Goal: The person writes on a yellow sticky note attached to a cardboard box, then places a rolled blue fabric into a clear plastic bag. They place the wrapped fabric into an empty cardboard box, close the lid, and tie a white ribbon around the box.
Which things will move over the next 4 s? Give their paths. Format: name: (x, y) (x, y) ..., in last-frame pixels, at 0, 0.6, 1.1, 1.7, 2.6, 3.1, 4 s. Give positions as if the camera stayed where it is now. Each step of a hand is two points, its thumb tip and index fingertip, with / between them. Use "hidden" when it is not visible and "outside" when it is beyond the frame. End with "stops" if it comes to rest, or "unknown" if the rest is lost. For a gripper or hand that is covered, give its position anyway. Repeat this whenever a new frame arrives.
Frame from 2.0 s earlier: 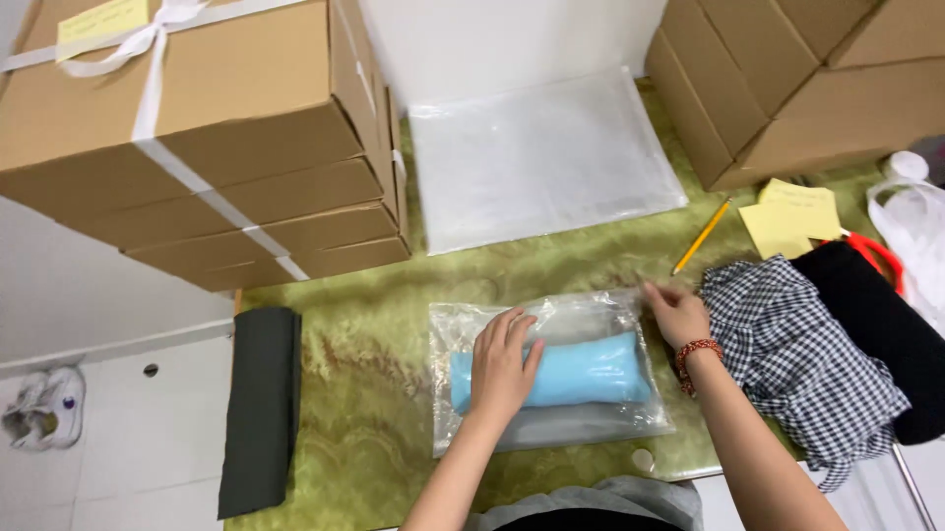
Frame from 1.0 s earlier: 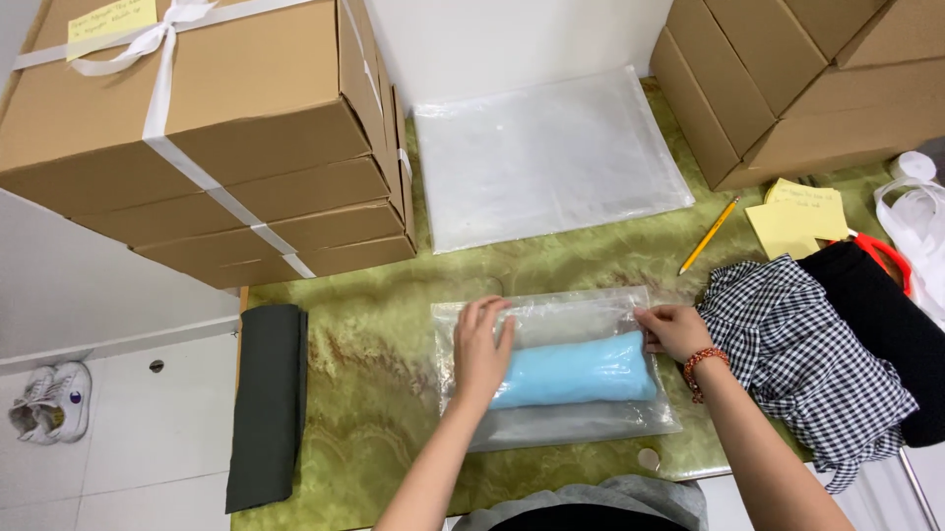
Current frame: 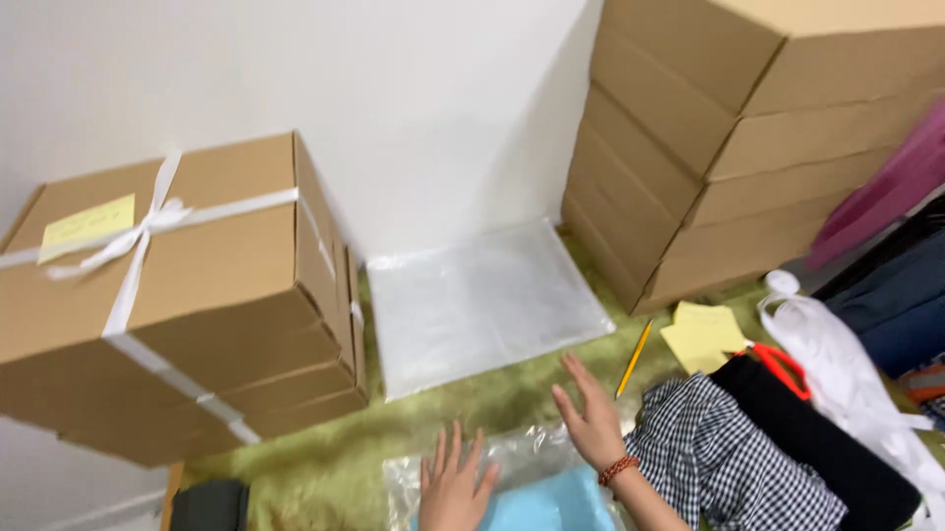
brown cardboard mailer box: (768, 37) (768, 37) (789, 19) outside (511, 222) (524, 325) (535, 356)
left hand: (496, 467)/(479, 430) (510, 303)/(506, 277) (483, 240)/(488, 216) (548, 135)/(474, 88) (384, 318)/(389, 304) (411, 405)/(404, 391) (411, 410)/(419, 418)
right hand: (552, 391)/(562, 358) (696, 123)/(763, 110) (827, 11)/(843, 82) (765, 36)/(821, 76) (708, 269)/(683, 282) (640, 360)/(642, 365) (650, 398)/(652, 408)

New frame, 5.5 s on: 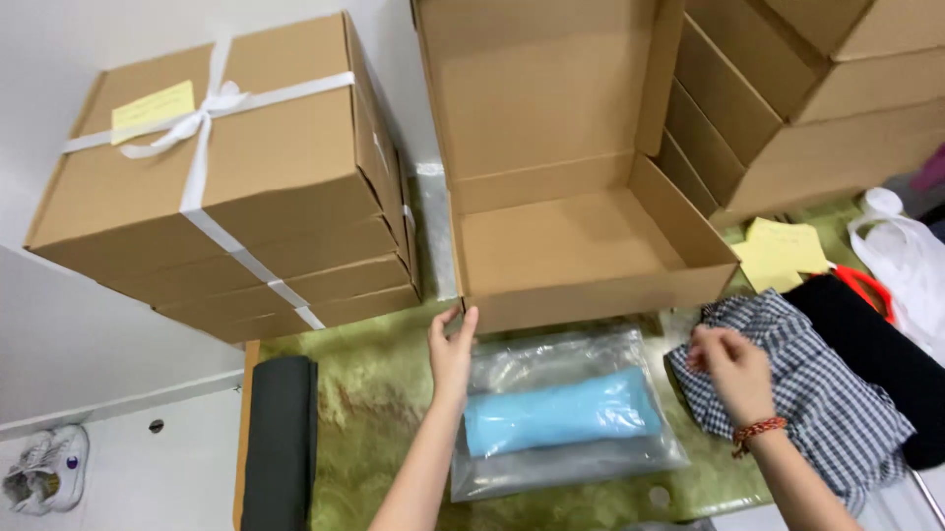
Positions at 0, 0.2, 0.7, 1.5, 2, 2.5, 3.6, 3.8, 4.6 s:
rolled blue fabric in clear plastic bag: (561, 413) (561, 413) (553, 423) (577, 457) (577, 456) (575, 463) (576, 279) (572, 281) (561, 285)
brown cardboard mailer box: (569, 229) (565, 238) (569, 236) (570, 252) stops
left hand: (471, 312)/(459, 308) (477, 312)/(459, 313) (477, 312)/(462, 313) (459, 376)/(444, 374) (496, 420)/(474, 430) (495, 485)/(464, 443) (514, 284)/(494, 276) (513, 285)/(486, 281) (457, 326)/(459, 296)
right hand: (701, 332)/(689, 350) (643, 387)/(663, 386) (602, 415)/(613, 395) (659, 451)/(660, 412) (658, 457)/(658, 433) (664, 460)/(662, 418) (647, 252)/(660, 221) (650, 210)/(662, 180) (667, 196)/(678, 175)

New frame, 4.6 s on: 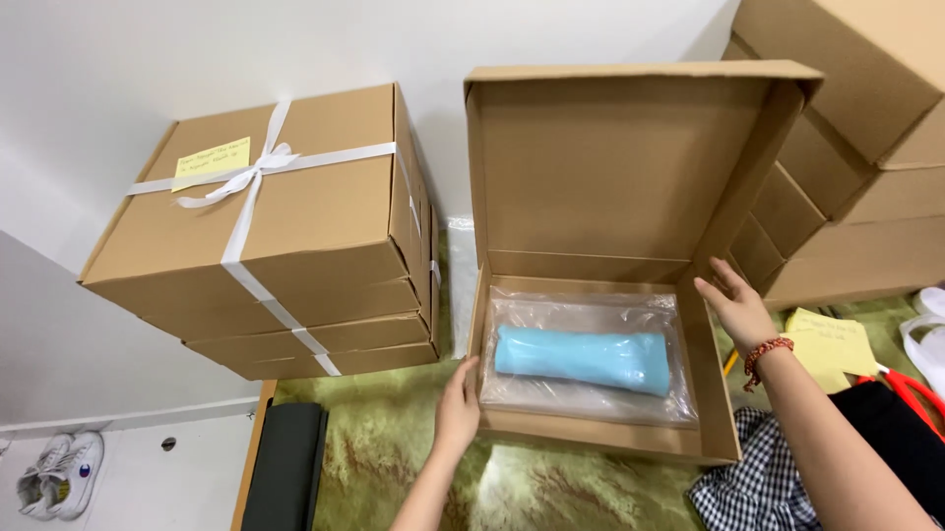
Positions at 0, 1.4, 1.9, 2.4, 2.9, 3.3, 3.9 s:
brown cardboard mailer box: (598, 317) (595, 350) (606, 326) (609, 285) (612, 280) (610, 273) (587, 322)
left hand: (471, 389)/(476, 357) (445, 413)/(463, 399) (416, 362)/(455, 332) (420, 284)/(440, 255) (442, 280)/(439, 261) (461, 288)/(442, 263) (438, 355)/(446, 357)
right hand: (698, 280)/(711, 259) (731, 466)/(712, 435) (774, 409)/(782, 347) (798, 294)/(788, 255) (791, 292)/(794, 248) (753, 311)/(786, 254) (742, 358)/(741, 358)

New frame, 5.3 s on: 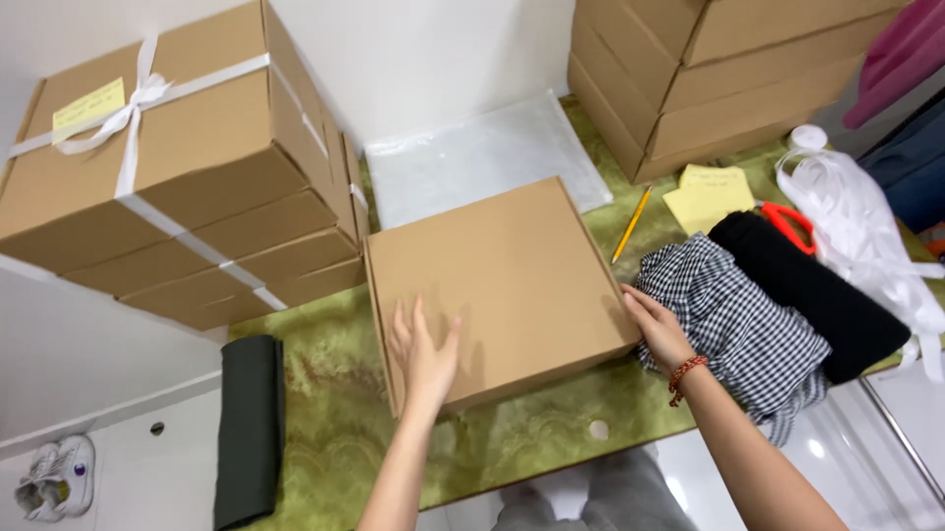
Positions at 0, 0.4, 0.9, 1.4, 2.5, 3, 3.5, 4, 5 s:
length of white ribbon: (834, 221) (834, 221) (834, 221) (843, 181) (557, 235) (415, 287) (402, 304) (338, 370) (449, 318)
left hand: (457, 322)/(419, 297) (657, 270)/(640, 243) (806, 235)/(801, 226) (806, 215)/(798, 207) (440, 213)/(432, 194) (171, 308)/(188, 270) (31, 327)/(30, 305) (197, 314)/(185, 263) (362, 294)/(361, 270)
right hand: (622, 294)/(620, 286) (747, 250)/(736, 239) (824, 203)/(823, 192) (819, 167)/(816, 152) (624, 232)/(617, 203) (601, 227)/(603, 218) (714, 193)/(723, 176) (340, 309)/(310, 293) (578, 242)/(580, 254)

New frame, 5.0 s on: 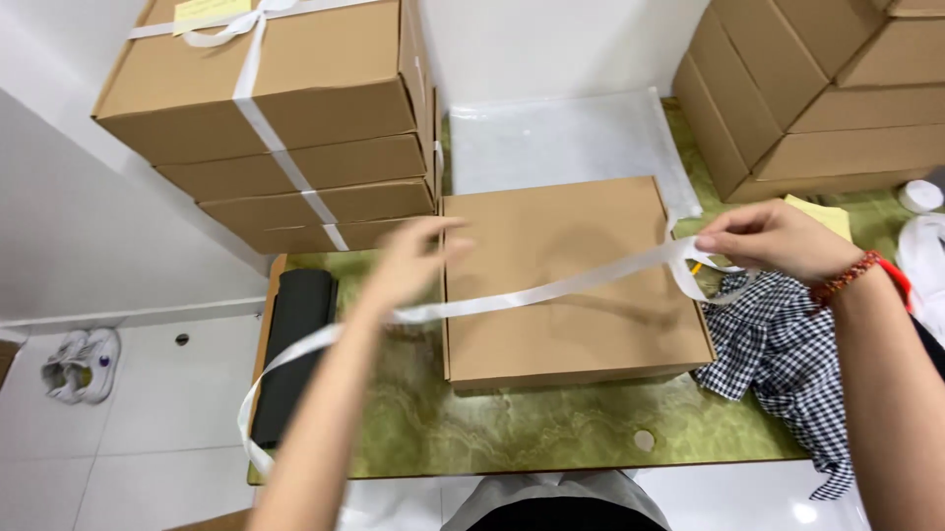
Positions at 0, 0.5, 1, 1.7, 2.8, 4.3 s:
brown cardboard mailer box: (569, 283) (569, 283) (569, 283) (569, 283) (568, 283) (600, 193)
length of white ribbon: (546, 292) (671, 249) (635, 232) (507, 245) (566, 278) (439, 297)
left hand: (466, 248)/(464, 224) (583, 256)/(576, 266) (520, 205)/(520, 209) (477, 247)/(480, 252) (440, 289)/(445, 297) (429, 241)/(436, 243)
right hand: (702, 243)/(698, 257) (897, 226)/(900, 221) (934, 164)/outside (537, 245)/(546, 262) (690, 266)/(686, 271) (731, 216)/(723, 211)

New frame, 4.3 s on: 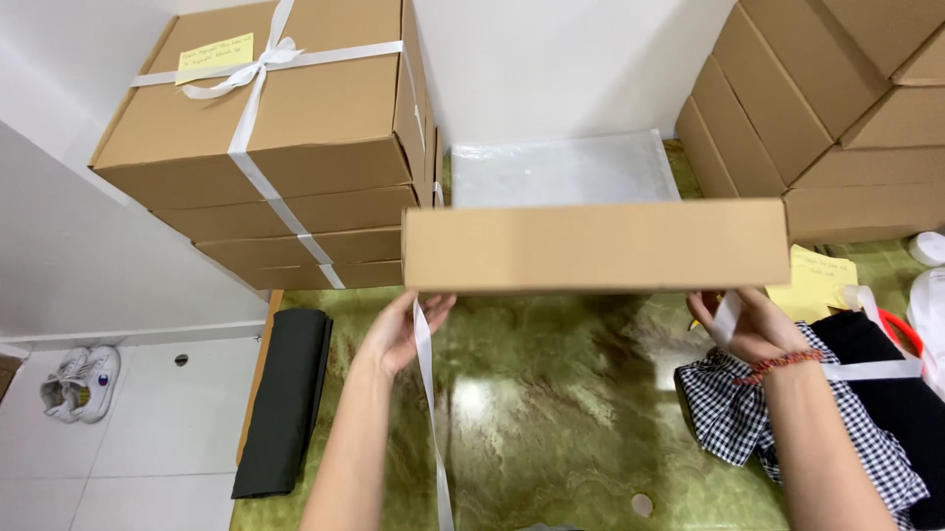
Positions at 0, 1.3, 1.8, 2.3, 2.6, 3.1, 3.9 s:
brown cardboard mailer box: (594, 248) (585, 204) stops
length of white ribbon: (428, 347) (527, 272) (548, 275) (572, 285) (569, 285) (574, 284) (568, 274)
left hand: (419, 290)/(428, 290) (527, 259)/(527, 253) (546, 264)/(540, 264) (578, 279)/(573, 270) (581, 286)/(563, 290) (580, 280)/(563, 287) (545, 288)/(557, 276)
right hand: (728, 273)/(721, 266) (614, 272)/(616, 284) (614, 282)/(615, 285) (549, 292)/(549, 296) (526, 297)/(534, 296) (590, 269)/(569, 291) (586, 281)/(595, 290)

